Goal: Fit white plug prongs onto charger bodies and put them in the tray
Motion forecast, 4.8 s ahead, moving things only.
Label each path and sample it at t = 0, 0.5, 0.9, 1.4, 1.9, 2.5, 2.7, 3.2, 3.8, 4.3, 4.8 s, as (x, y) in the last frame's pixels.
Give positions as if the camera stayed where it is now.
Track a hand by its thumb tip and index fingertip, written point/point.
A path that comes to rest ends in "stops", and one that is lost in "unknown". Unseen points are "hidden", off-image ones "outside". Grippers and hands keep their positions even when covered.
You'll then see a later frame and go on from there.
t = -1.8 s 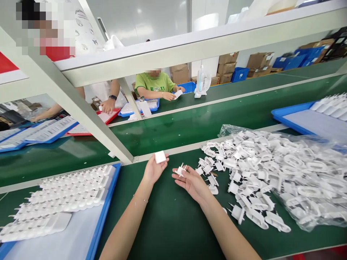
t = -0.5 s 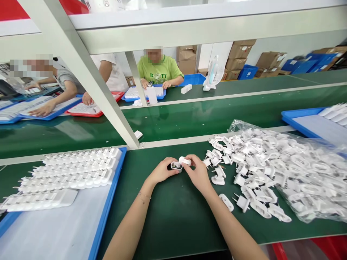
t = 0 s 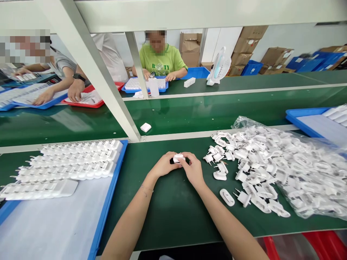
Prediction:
white charger body: (178, 160) (179, 161) (179, 162) (167, 171) (70, 191) hidden hidden hidden hidden hidden hidden
white plug prong cap: (179, 157) (179, 158) (179, 158) (163, 161) (58, 200) hidden hidden hidden hidden hidden hidden
white charger body: (145, 127) (145, 127) (145, 127) (145, 127) (145, 127) (188, 121) (190, 121) (186, 156) (182, 163) (185, 166) (181, 167)
white plug prong cap: hidden hidden hidden hidden hidden hidden hidden (206, 157) (205, 159) (194, 161) (188, 165)
left hand: (181, 166)/(182, 160) (181, 164)/(182, 158) (180, 161)/(179, 160) (166, 170)/(164, 165) (75, 193)/(59, 200) (190, 124)/(184, 116) (191, 123)/(186, 117) (185, 164)/(186, 147) (182, 171)/(186, 159) (188, 173)/(187, 167) (188, 173)/(184, 168)
right hand: (180, 158)/(179, 157) (182, 159)/(180, 159) (182, 161)/(180, 159) (180, 166)/(179, 156) (171, 176)/(167, 172) (199, 180)/(196, 178) (220, 164)/(219, 161) (211, 158)/(205, 154) (206, 159)/(205, 157) (195, 162)/(195, 161) (191, 165)/(188, 165)

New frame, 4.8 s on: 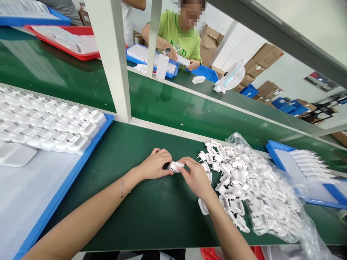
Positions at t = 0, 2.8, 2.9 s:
white charger body: (173, 168) (154, 221) (162, 215)
white plug prong cap: (177, 166) hidden (183, 214)
left hand: (175, 174)/(171, 167) (169, 229)/(165, 215) (166, 230)/(164, 212)

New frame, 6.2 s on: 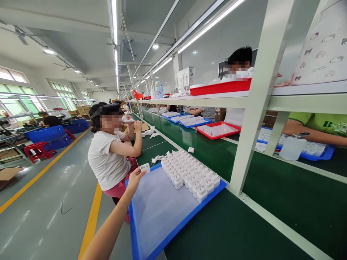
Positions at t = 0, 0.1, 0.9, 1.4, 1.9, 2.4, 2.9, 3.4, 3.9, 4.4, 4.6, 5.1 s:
white charger body: (144, 169) (142, 170) outside outside outside outside outside outside outside outside outside outside
left hand: (146, 169)/(146, 165) (145, 172)/(145, 168) outside outside outside outside outside outside outside outside outside outside

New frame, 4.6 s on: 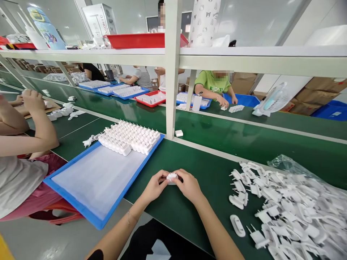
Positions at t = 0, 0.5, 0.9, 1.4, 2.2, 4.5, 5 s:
white charger body: (172, 180) (169, 184) (124, 153) hidden hidden hidden hidden
white plug prong cap: (172, 176) (169, 175) (120, 158) hidden hidden hidden hidden
white charger body: (178, 133) (178, 133) (178, 133) (195, 130) (222, 176) hidden hidden
white plug prong cap: (237, 225) (237, 225) (237, 225) (237, 225) (234, 217) hidden hidden
left hand: (169, 180)/(170, 180) (169, 182)/(170, 178) (131, 158)/(128, 159) (159, 149)/(156, 138) (212, 187)/(215, 181) unknown
right hand: (173, 180)/(171, 178) (173, 183)/(169, 176) (184, 147)/(189, 142) (190, 140)/(192, 131) (234, 214)/(233, 212) unknown

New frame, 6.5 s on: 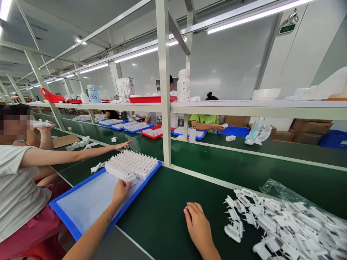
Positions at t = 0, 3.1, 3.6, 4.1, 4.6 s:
white plug prong cap: hidden hidden (223, 217) (208, 186) (202, 186)
left hand: (132, 181)/(126, 184) (201, 194)/(201, 199) (200, 195)/(201, 200) (199, 194)/(200, 201) (203, 199)/(201, 202)
right hand: (187, 209)/(184, 211) (229, 259)/(240, 248) (227, 215)/(232, 211) (211, 189)/(210, 189) (201, 184)/(204, 184)

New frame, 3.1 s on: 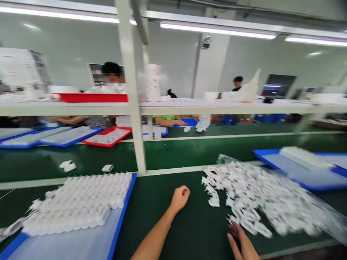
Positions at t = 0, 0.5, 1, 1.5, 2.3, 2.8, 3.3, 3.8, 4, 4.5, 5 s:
white charger body: (107, 168) (107, 168) (107, 168) (107, 168) (107, 168) (107, 168) (151, 170) (181, 171) (176, 170) (173, 160) (179, 158)
white plug prong cap: hidden (213, 202) (193, 181) (187, 183) (184, 182) (185, 178) (185, 175) (189, 174) (187, 175) (187, 173) (189, 172)
left hand: (191, 192)/(191, 196) (195, 194)/(193, 197) (192, 193)/(192, 198) (197, 196)/(193, 198) (197, 193)/(193, 199) (203, 180)/(202, 176) (198, 177)/(199, 173) (180, 184)/(176, 178) (180, 188)/(179, 178) (179, 178)/(181, 175) (185, 185)/(186, 173)
right hand: (228, 233)/(229, 218) (216, 199)/(216, 193) (197, 183)/(196, 183) (186, 182)/(187, 180) (184, 180)/(184, 179) unknown

